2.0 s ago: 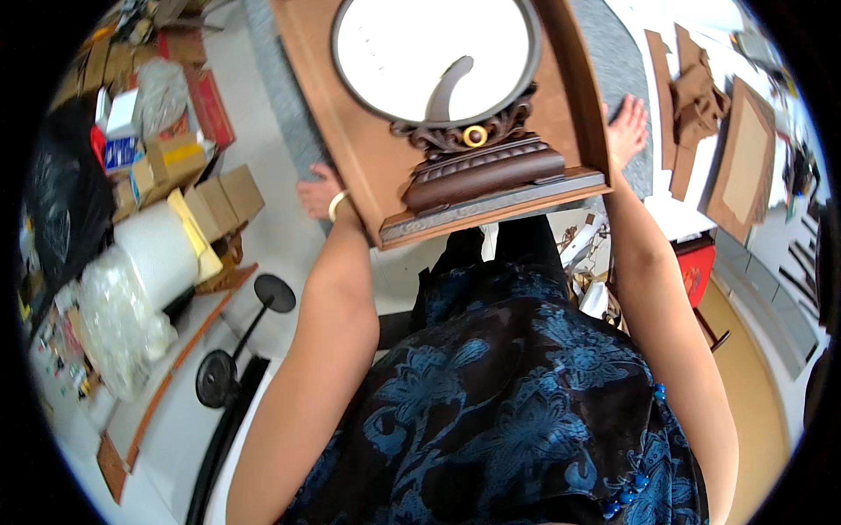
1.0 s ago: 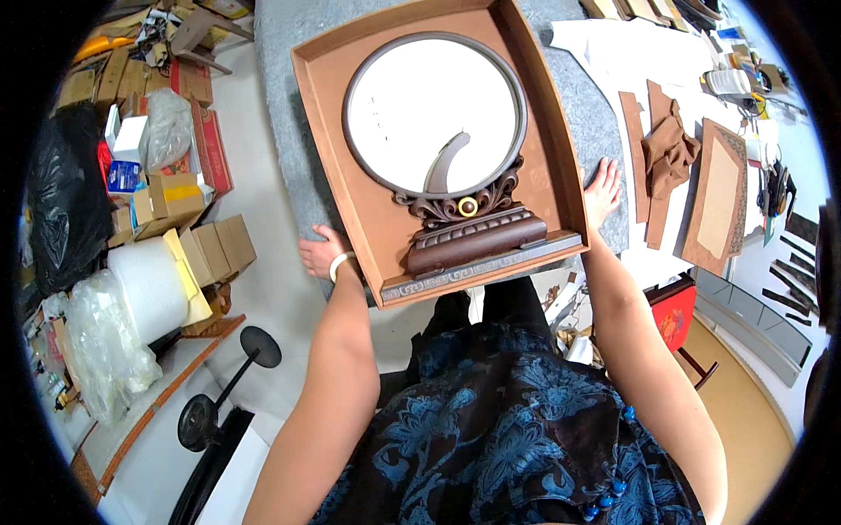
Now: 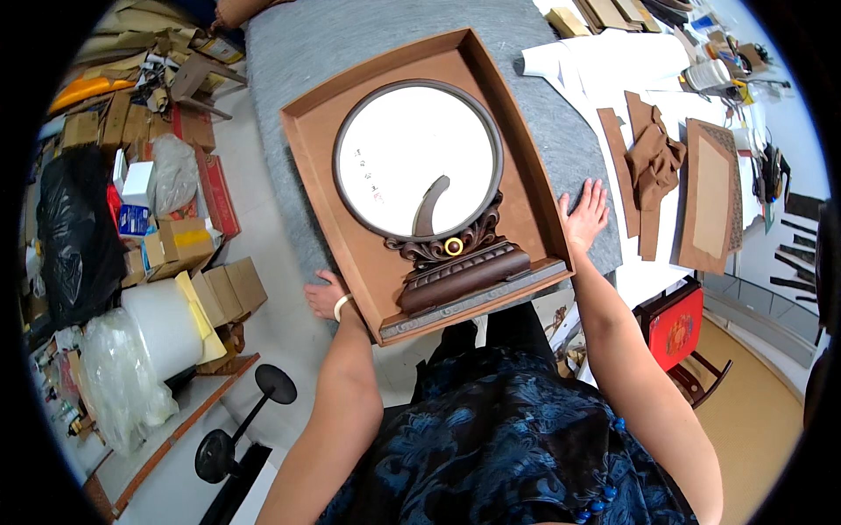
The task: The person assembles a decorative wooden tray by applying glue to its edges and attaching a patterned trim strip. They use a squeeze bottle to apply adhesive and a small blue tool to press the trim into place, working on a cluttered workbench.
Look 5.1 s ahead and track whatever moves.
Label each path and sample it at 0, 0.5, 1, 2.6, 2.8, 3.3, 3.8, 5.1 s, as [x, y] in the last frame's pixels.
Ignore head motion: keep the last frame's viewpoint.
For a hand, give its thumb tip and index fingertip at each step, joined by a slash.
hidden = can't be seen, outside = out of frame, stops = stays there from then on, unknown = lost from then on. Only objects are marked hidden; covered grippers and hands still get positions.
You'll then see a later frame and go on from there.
left hand: [318, 271]/[309, 288] [320, 270]/[309, 286] [320, 269]/[310, 285] [358, 112]/[311, 110] [363, 115]/[317, 106] [344, 203]/[339, 214] [451, 344]/[449, 340] [562, 327]/[555, 318]
right hand: [567, 196]/[590, 180] [568, 195]/[592, 178] [567, 195]/[591, 179] [565, 193]/[590, 178] [564, 194]/[589, 178] [557, 196]/[584, 181] [625, 219]/[630, 215] [626, 268]/[626, 269]

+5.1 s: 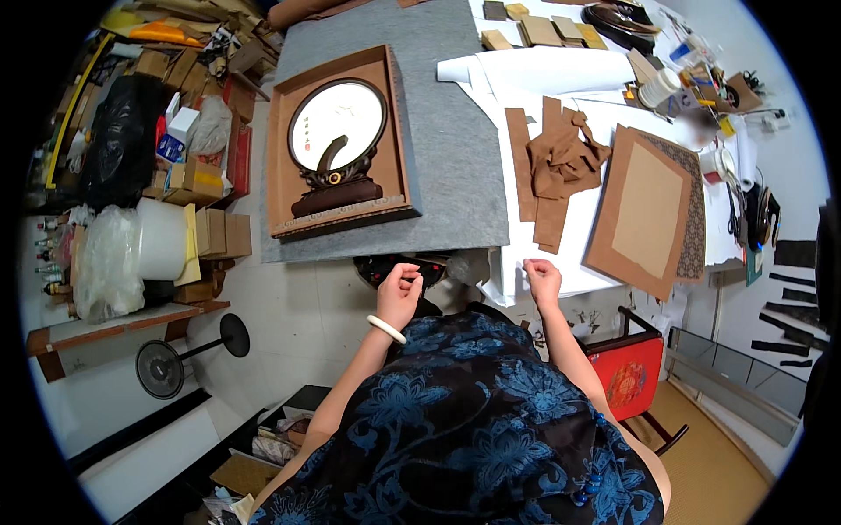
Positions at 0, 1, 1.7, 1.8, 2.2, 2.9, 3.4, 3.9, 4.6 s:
round white screen ornament on carved wooden stand: [336, 147] [333, 151] [322, 149] [319, 148] [313, 146] [320, 144] [313, 138] [328, 145] [340, 77]
left hand: [420, 278]/[416, 269] [314, 199]/[308, 213] [295, 197]/[300, 207] [293, 193]/[298, 207] [290, 189]/[293, 206] [310, 192]/[306, 207] [288, 177]/[311, 182] [296, 180]/[305, 182] [304, 142]/[301, 122]
right hand: [528, 260]/[530, 263] [362, 204]/[395, 191] [358, 204]/[387, 181] [357, 201]/[386, 179] [352, 197]/[381, 173] [346, 192]/[367, 170] [331, 185]/[362, 166] [366, 135]/[375, 153] [375, 104]/[415, 83]

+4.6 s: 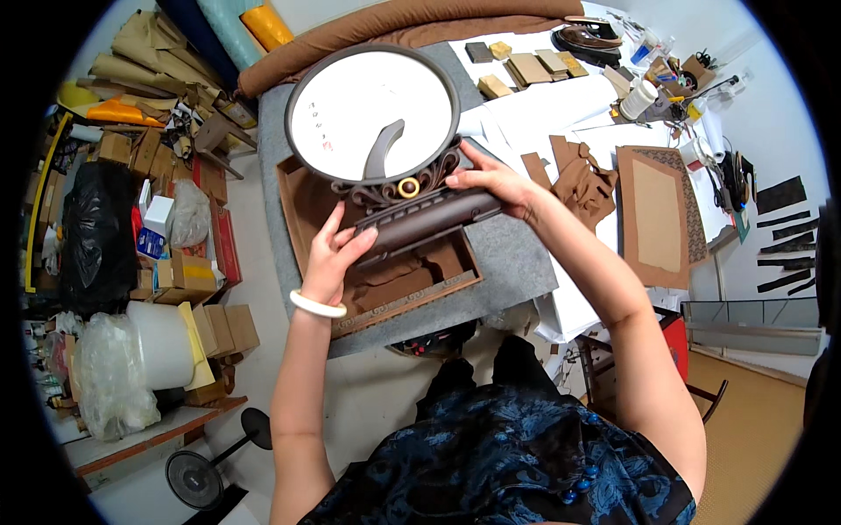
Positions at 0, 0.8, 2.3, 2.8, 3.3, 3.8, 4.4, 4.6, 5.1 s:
round white screen ornament on carved wooden stand: [392, 151] [481, 120] [448, 98] stops
brown fabric-lined box tray with patterned sides: [374, 243] [374, 243] [374, 243] [371, 221] [375, 232] [371, 251] [412, 258] [393, 258] [393, 269]
left hand: [369, 233]/[343, 205] [480, 167]/[452, 158] [437, 260]/[421, 254] [366, 294]/[366, 297] [388, 303]/[375, 312] [371, 349]/[348, 356] [433, 350]/[397, 381] [420, 360]/[399, 382] [438, 360]/[421, 378]
right hand: [450, 182]/[461, 149] [508, 142]/[504, 127] [633, 236]/[628, 234] [625, 273]/[620, 273] [606, 307]/[602, 304] [591, 319]/[589, 315] [602, 281]/[599, 281] [661, 210]/[656, 209] [681, 173]/[677, 172]

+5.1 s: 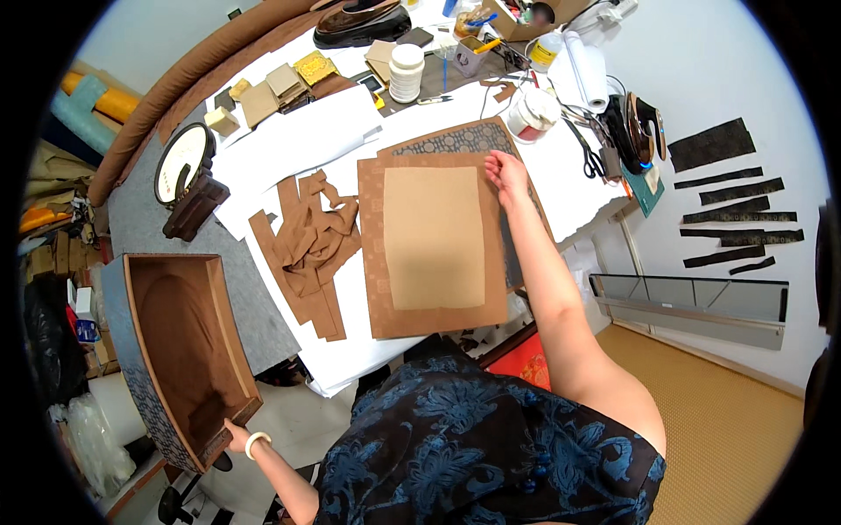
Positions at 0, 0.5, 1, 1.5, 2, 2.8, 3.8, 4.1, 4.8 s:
squeeze glue bottle with yellow label: [544, 50] [544, 50] [544, 50] [545, 48] [483, 156] [262, 395] [237, 370] stops
left hand: [224, 417]/[227, 427] [311, 386]/[313, 396] [341, 376]/[337, 378] [404, 376]/[406, 380] [477, 251]/[410, 223] [287, 415]/[294, 395] [354, 424]/[356, 415] unknown
right hand: [495, 152]/[490, 151] [477, 152]/[469, 151] [561, 87]/[568, 85] [543, 45]/[570, 46] [492, 187]/[472, 134] [280, 411]/[254, 374] [244, 389]/[235, 371] stops

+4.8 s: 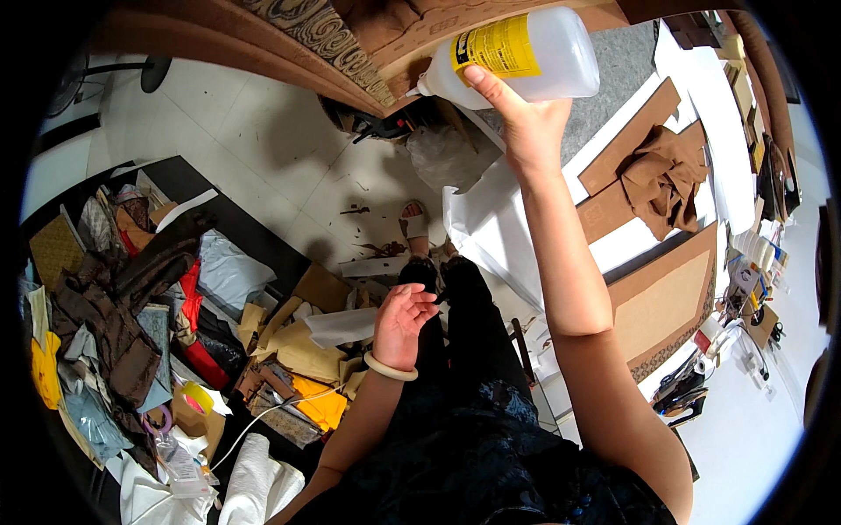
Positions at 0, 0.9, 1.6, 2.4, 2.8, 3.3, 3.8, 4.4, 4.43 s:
squeeze glue bottle with yellow label: [513, 58] [539, 54] [568, 49] [596, 42] [614, 39] [639, 39] [655, 42] [675, 49] [676, 48]
left hand: [402, 292]/[419, 287] [467, 243]/[463, 232] [529, 156]/[532, 140] [577, 139]/[577, 91] stops
right hand: [467, 72]/[492, 50] [506, 56]/[526, 40] [541, 46]/[554, 38] [575, 37]/[582, 32] [594, 32]/[599, 29] [621, 29]/[627, 26] [641, 30]/[651, 28] [659, 32]/[671, 35] [660, 32]/[672, 35]

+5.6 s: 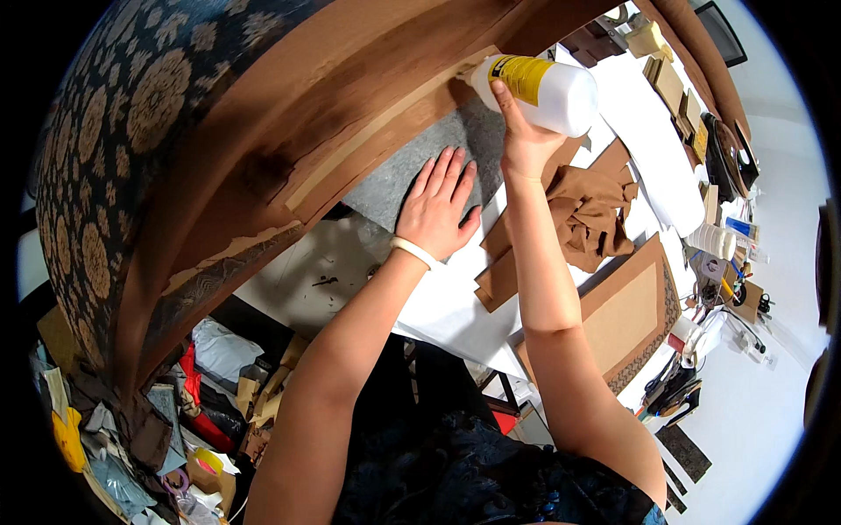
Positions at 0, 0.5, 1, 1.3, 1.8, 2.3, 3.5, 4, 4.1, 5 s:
brown fabric-lined box tray with patterned sides: [269, 125] [269, 125] [269, 125] [269, 125] [269, 125] [269, 125] [295, 26] outside outside hidden
squeeze glue bottle with yellow label: [532, 91] [398, 152] [421, 144] [508, 116] [575, 114] [538, 189] [522, 198] stops
left hand: [477, 208]/[472, 164] [478, 206]/[468, 164] [454, 227]/[449, 193] [319, 301]/[287, 283] [257, 286]/[221, 232] unknown
right hand: [496, 83]/[529, 76] [367, 170]/[418, 137] [384, 154]/[426, 124] [476, 106]/[510, 92] [605, 114]/[557, 97] [556, 182]/[504, 156] [393, 108]/[371, 103] outside outside unknown

